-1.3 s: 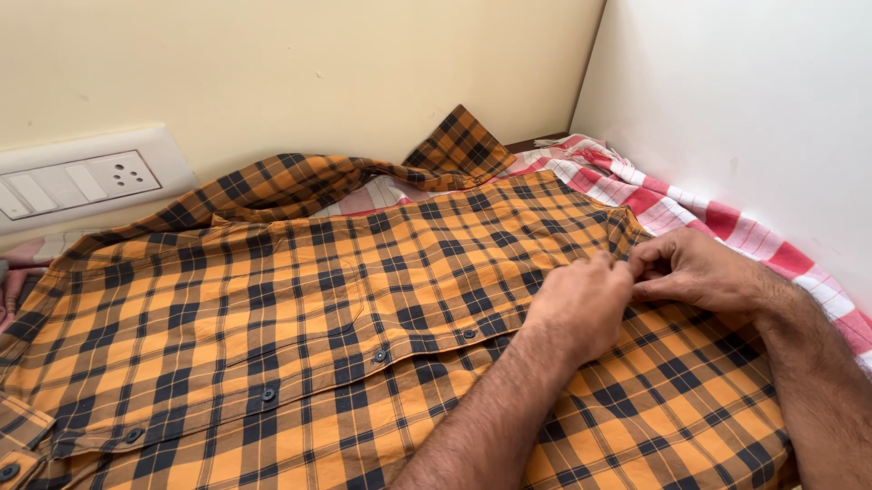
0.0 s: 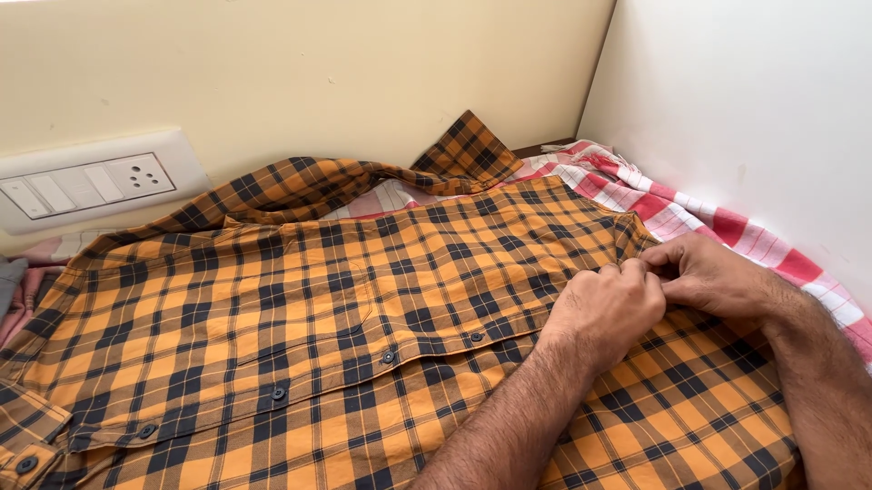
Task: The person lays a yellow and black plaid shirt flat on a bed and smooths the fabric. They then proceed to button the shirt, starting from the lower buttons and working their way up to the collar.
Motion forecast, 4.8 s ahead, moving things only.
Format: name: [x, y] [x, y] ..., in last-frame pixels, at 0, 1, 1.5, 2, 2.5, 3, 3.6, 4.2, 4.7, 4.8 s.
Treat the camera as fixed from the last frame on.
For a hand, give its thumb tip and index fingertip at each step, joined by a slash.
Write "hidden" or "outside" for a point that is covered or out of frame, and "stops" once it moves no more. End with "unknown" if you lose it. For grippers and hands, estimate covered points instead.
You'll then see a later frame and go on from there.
yellow and black plaid shirt: [403, 335] [411, 333] [408, 334] [412, 333] [410, 336] [414, 337] [410, 342] [412, 341] [416, 339] [422, 346]
left hand: [636, 299]/[630, 281] [633, 309]/[631, 290] [636, 307]/[626, 290] [636, 302]/[626, 277] [637, 306]/[625, 274] [650, 321]/[652, 284] [624, 314]/[631, 302] [622, 310]/[626, 297] [648, 316]/[625, 271] [625, 308]/[601, 262]
right hand: [638, 288]/[630, 285] [637, 294]/[644, 295] [635, 295]/[644, 295] [629, 293]/[634, 291] [629, 295]/[631, 288] [655, 301]/[650, 301] [641, 310]/[655, 308] [644, 309]/[656, 304] [658, 239]/[656, 220] [646, 251]/[641, 221]

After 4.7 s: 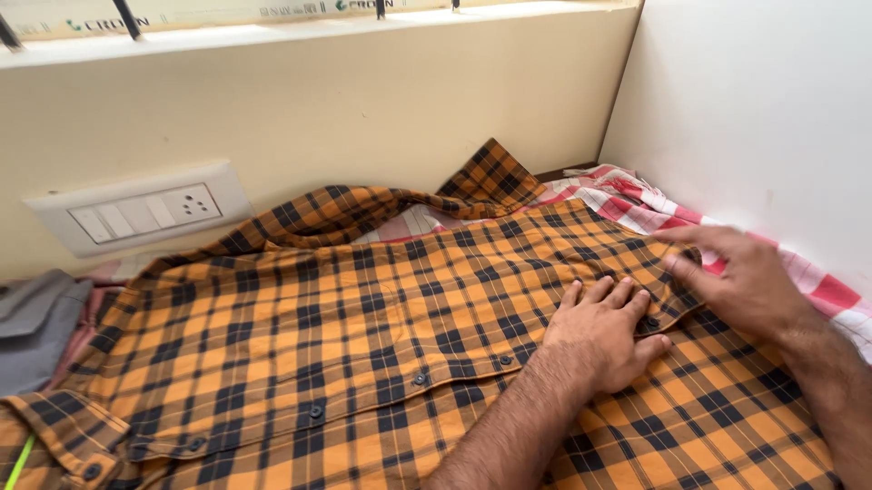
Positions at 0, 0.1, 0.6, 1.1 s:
left hand: [664, 336]/[640, 291] [640, 327]/[616, 281] [242, 295]/[227, 255] [121, 302]/[102, 275]
right hand: [673, 259]/[670, 240] [661, 271]/[656, 241] [665, 276]/[661, 254] [567, 234]/[549, 203]

